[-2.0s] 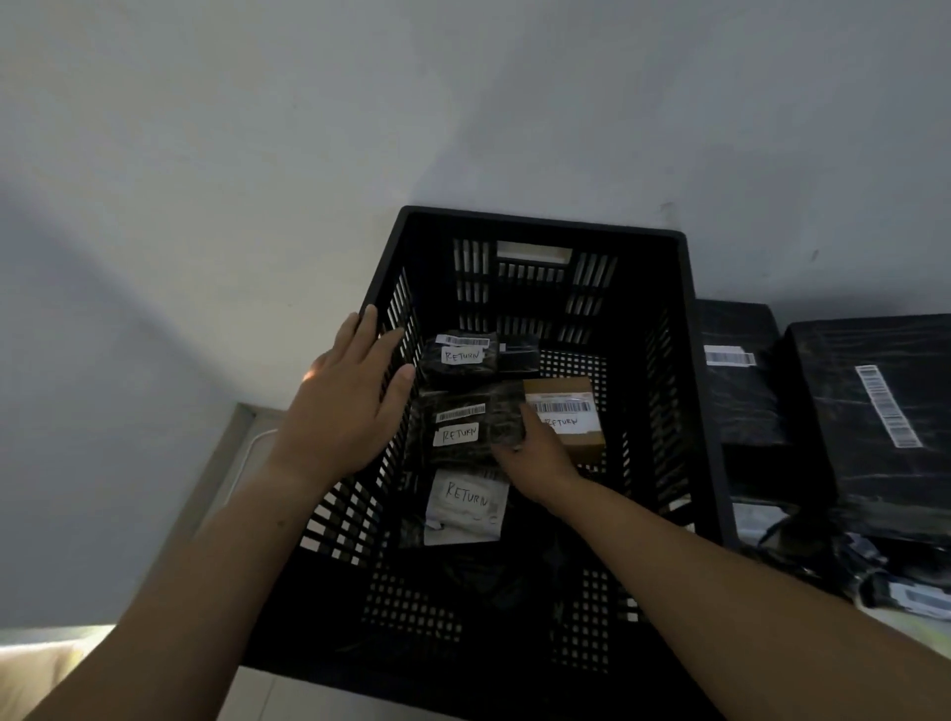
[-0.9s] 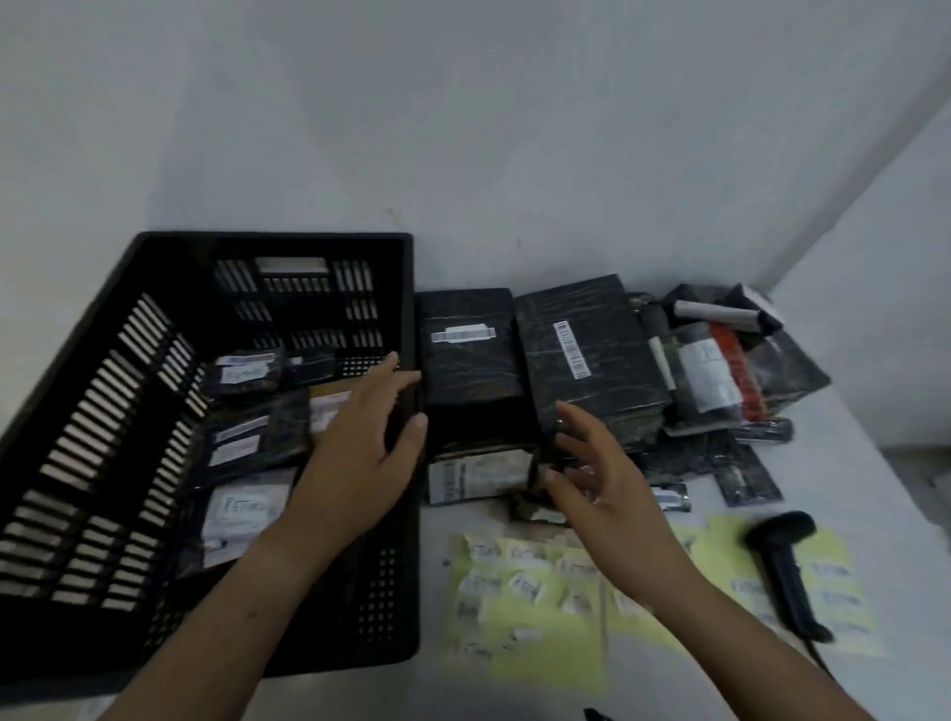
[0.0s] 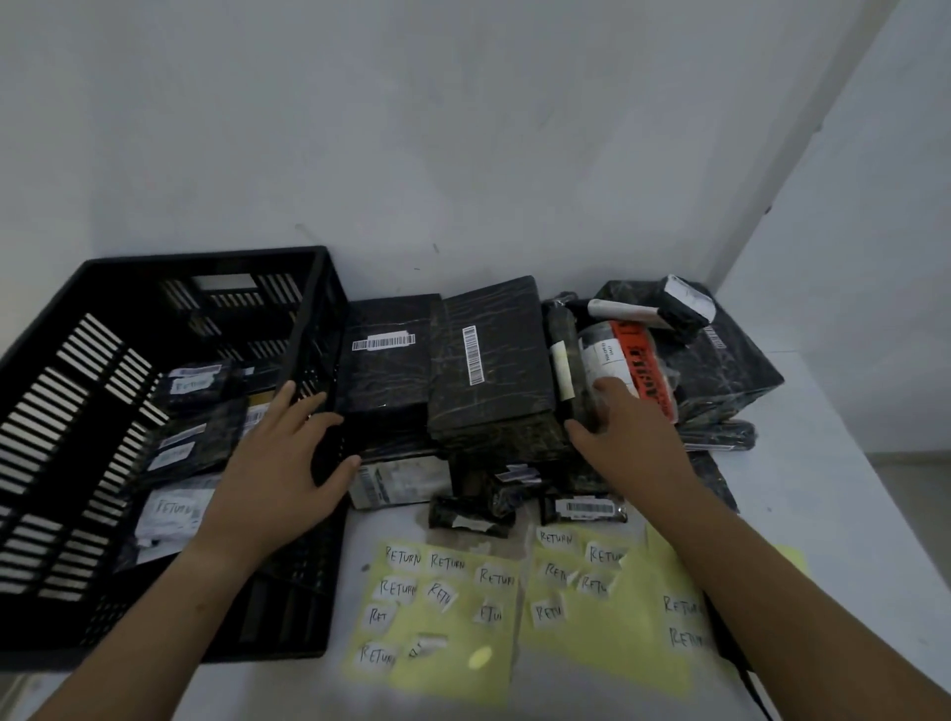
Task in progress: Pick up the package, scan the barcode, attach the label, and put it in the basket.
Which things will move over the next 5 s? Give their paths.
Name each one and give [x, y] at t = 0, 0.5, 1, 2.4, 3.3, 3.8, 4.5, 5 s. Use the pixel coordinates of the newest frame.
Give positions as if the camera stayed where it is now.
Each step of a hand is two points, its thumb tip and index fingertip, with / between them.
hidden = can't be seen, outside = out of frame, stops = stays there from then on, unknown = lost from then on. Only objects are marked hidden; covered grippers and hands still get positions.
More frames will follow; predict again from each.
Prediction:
black cylindrical wrapped package: [563, 361] [585, 358] [565, 460] [508, 516] [507, 507] [498, 507] stops
black handheld barcode scanner: [724, 632] [724, 632] hidden [724, 567] [654, 713] outside outside outside
left hand: [355, 459]/[336, 428] [355, 459]/[344, 423] [494, 427]/[490, 404] [456, 514]/[476, 521] [437, 508]/[481, 512] [427, 511]/[475, 516] [424, 506]/[464, 509] [424, 507]/[464, 510]
right hand: [568, 420]/[596, 388] [593, 412]/[611, 390] [634, 513]/[608, 488] [698, 600]/[730, 576] outside outside/[595, 716] outside outside

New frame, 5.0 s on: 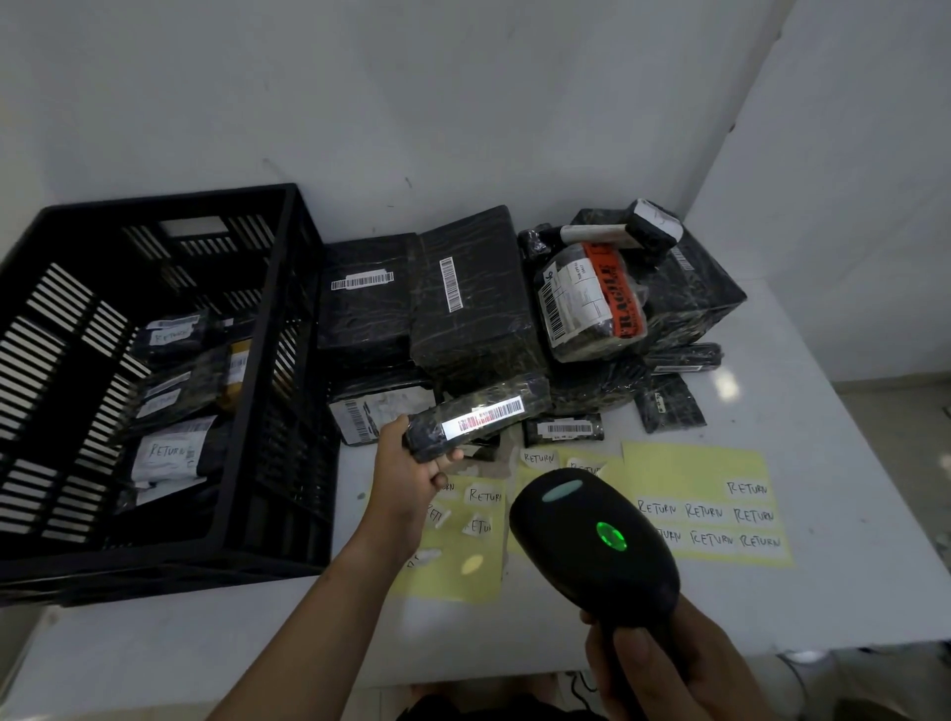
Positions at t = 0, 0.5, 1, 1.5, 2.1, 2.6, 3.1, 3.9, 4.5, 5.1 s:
black cylindrical wrapped package: [478, 416] [479, 416] [486, 412] [486, 412] [507, 456] [502, 458] [492, 458] [519, 442] [523, 442] [530, 446]
black handheld barcode scanner: [605, 565] [611, 557] [604, 539] [641, 473] [686, 452] stops
white handwritten RETURN label: [585, 465] [585, 465] [585, 465] [585, 465] [585, 465] [585, 465] [586, 461] [588, 448] [546, 442] [538, 449]
left hand: [410, 420]/[449, 421] [409, 416]/[447, 419] [412, 409]/[455, 416] [419, 412]/[456, 417] [447, 459]/[471, 461] [449, 467]/[466, 466] [450, 463]/[463, 458] [484, 458]/[500, 462] [473, 428]/[480, 421] [516, 430]/[500, 441]
right hand: [633, 680]/[570, 597] [652, 642]/[579, 586] [643, 633]/[578, 586] [620, 517]/[634, 481] [676, 498]/[695, 466] [635, 477]/[623, 454] [614, 456]/[599, 459] [592, 432]/[592, 417] [564, 416]/[570, 426] [551, 422]/[560, 431]

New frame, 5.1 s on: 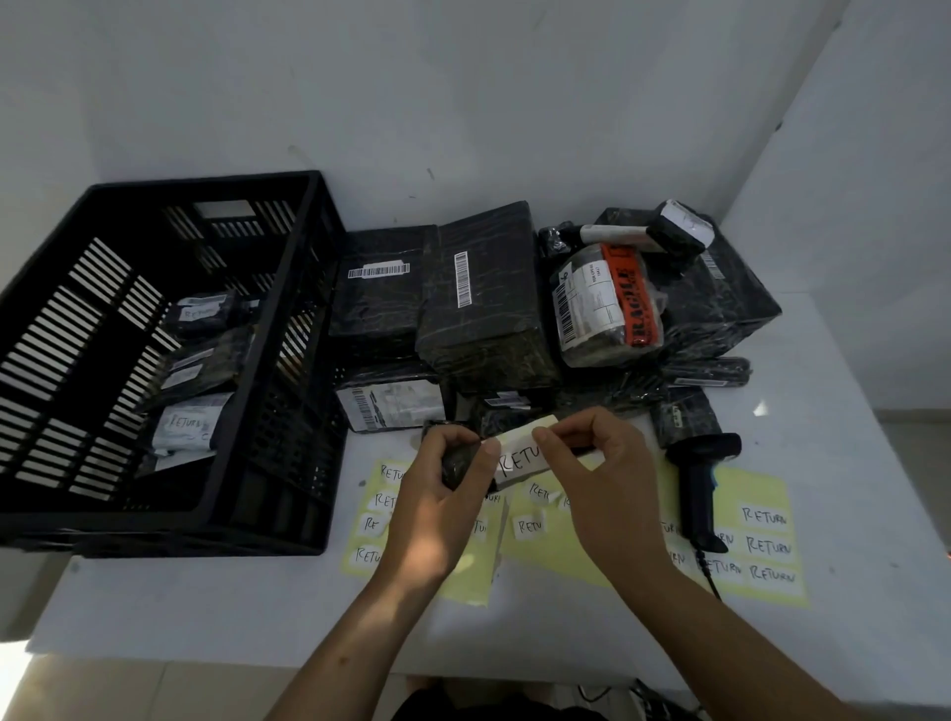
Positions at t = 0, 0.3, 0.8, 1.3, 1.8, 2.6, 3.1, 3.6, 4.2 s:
black cylindrical wrapped package: [517, 452] [517, 457] [523, 456] [534, 456] [529, 448] [532, 432] [445, 430] [183, 335] [238, 434]
white handwritten RETURN label: [523, 456] [523, 461] [523, 462] [533, 461] [529, 444] [531, 429] [448, 430] [185, 332] [238, 433]
left hand: [500, 435]/[488, 443] [501, 452]/[481, 445] [496, 449]/[478, 443] [513, 435]/[489, 445] [495, 455]/[499, 428] [506, 440]/[509, 410] [395, 425]/[402, 404] [4, 329]/[49, 317] [32, 345]/[59, 329]
right hand: [541, 429]/[550, 439] [536, 438]/[545, 443] [539, 459]/[584, 398] [553, 440]/[578, 424] [556, 451]/[568, 421] [559, 439]/[557, 409] [518, 432]/[524, 395] [246, 367]/[260, 348] [243, 387]/[255, 386]

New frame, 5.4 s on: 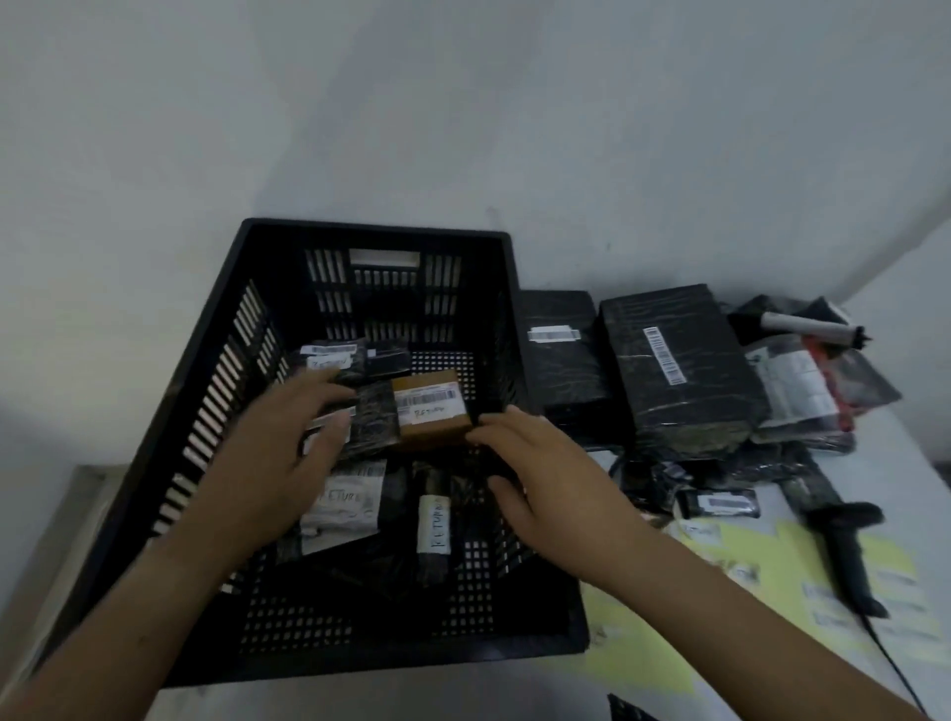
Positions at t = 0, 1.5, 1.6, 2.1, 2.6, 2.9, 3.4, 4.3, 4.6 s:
black handheld barcode scanner: [847, 547] [847, 547] [847, 547] [847, 547] [862, 548] [840, 542] [891, 553] outside outside
flat black package with white shipping label: [802, 327] [815, 323] [830, 311] [871, 448] [806, 494] [799, 499] [754, 522] [727, 489] [717, 481]
left hand: [344, 406]/[353, 393] [745, 428]/[726, 383] [741, 432]/[724, 383] [859, 456]/[833, 377] [809, 500]/[798, 489] [819, 508]/[788, 488] [792, 507]/[783, 494] [733, 500]/[737, 464] [711, 478]/[718, 460]
right hand: [495, 477]/[468, 430] [863, 350]/[850, 326] [889, 348]/[876, 319] outside [853, 536]/[877, 530] [837, 587]/[862, 564] [909, 601]/[892, 563] outside outside

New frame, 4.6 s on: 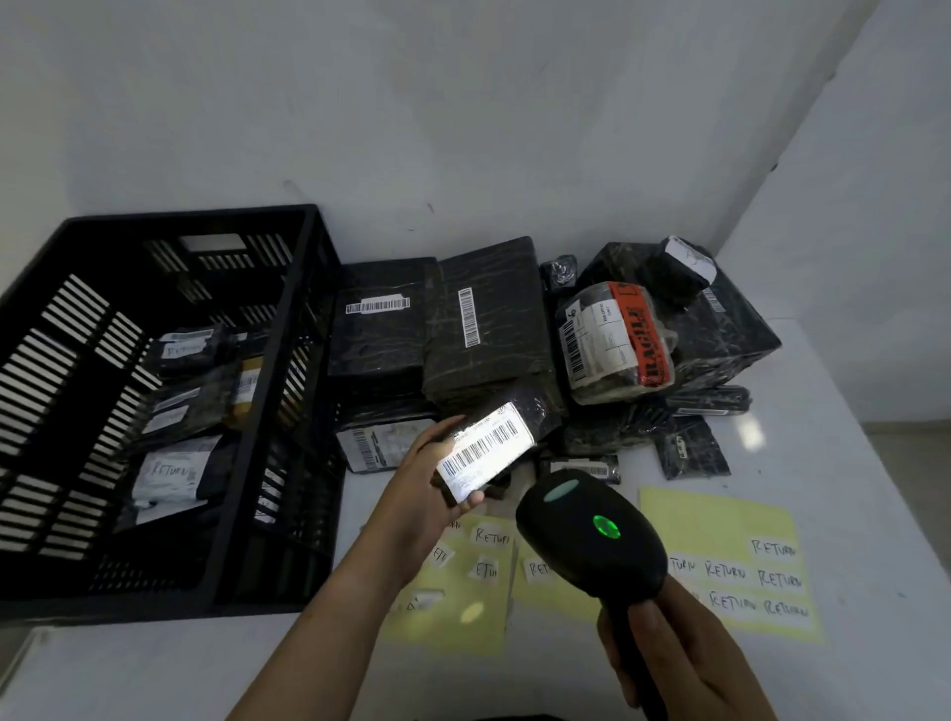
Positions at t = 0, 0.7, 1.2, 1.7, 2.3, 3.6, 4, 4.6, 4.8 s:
black handheld barcode scanner: [602, 557] [647, 505] [693, 496] [686, 508] stops
flat black package with white shipping label: [493, 443] [495, 464] [507, 497] [520, 506] [517, 496] [525, 467] [537, 488] [541, 505] [542, 508]
white handwritten RETURN label: [588, 541] [588, 541] [588, 541] [588, 541] [588, 541] [584, 492] [551, 495] [545, 502] [544, 505]
left hand: [449, 440]/[467, 420] [454, 451]/[475, 436] [469, 500]/[476, 477] [479, 506]/[488, 487] [477, 498]/[474, 464] [529, 511]/[523, 477] [496, 480]/[500, 455] [501, 488]/[515, 473] [537, 504]/[519, 476]
right hand: [656, 621]/[586, 576] [655, 551]/[636, 522] [675, 528]/[706, 505] [670, 541]/[701, 510] [608, 557]/[595, 522] [583, 488]/[580, 465] [557, 477]/[574, 462] [554, 483]/[567, 472] [549, 495]/[564, 473]

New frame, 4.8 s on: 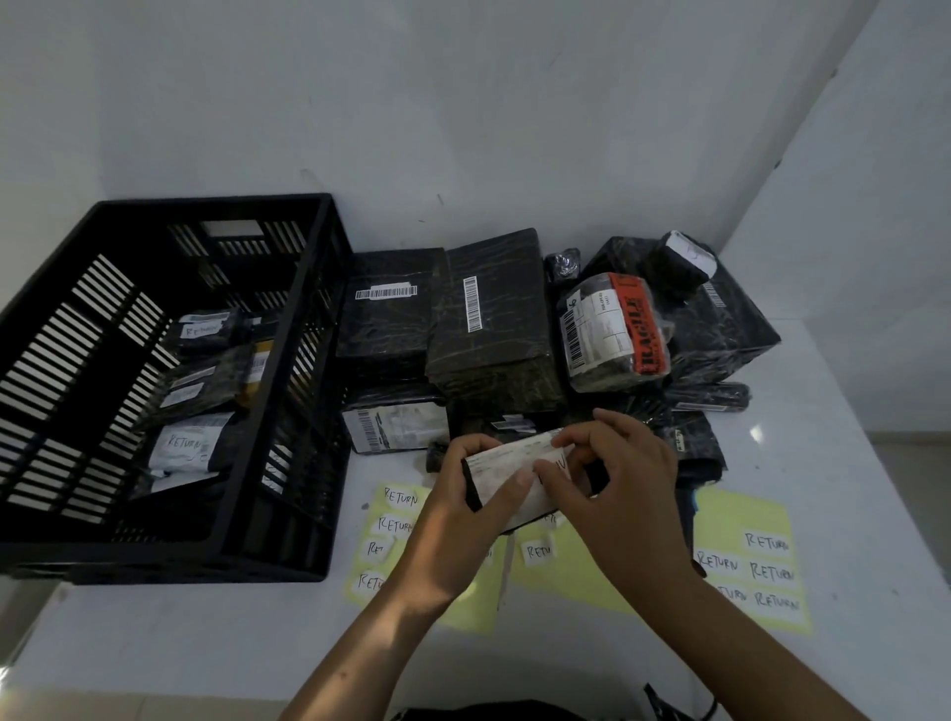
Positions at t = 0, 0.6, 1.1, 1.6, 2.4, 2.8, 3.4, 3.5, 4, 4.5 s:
flat black package with white shipping label: [530, 476] [535, 464] [533, 465] [427, 425] [270, 314] [297, 349] [250, 338] [258, 338] stops
white handwritten RETURN label: [533, 474] [536, 469] [531, 468] [417, 424] [262, 309] [294, 345] [253, 335] stops
left hand: [526, 471]/[511, 448] [504, 462]/[508, 444] [515, 462]/[485, 429] [324, 395]/[327, 367] [54, 338]/[76, 328] [49, 330]/[78, 323] [51, 336]/[78, 325] [65, 336]/[94, 326] [324, 365]/[332, 325] [355, 386]/[339, 370]
right hand: [540, 468]/[555, 447] [564, 449]/[604, 399] [566, 457]/[579, 441] [478, 412]/[480, 393] [245, 325]/[261, 308] [264, 368]/[287, 357] [208, 329]/[237, 309] [203, 311]/[241, 286] [468, 384]/[484, 348] [613, 359]/[674, 345]

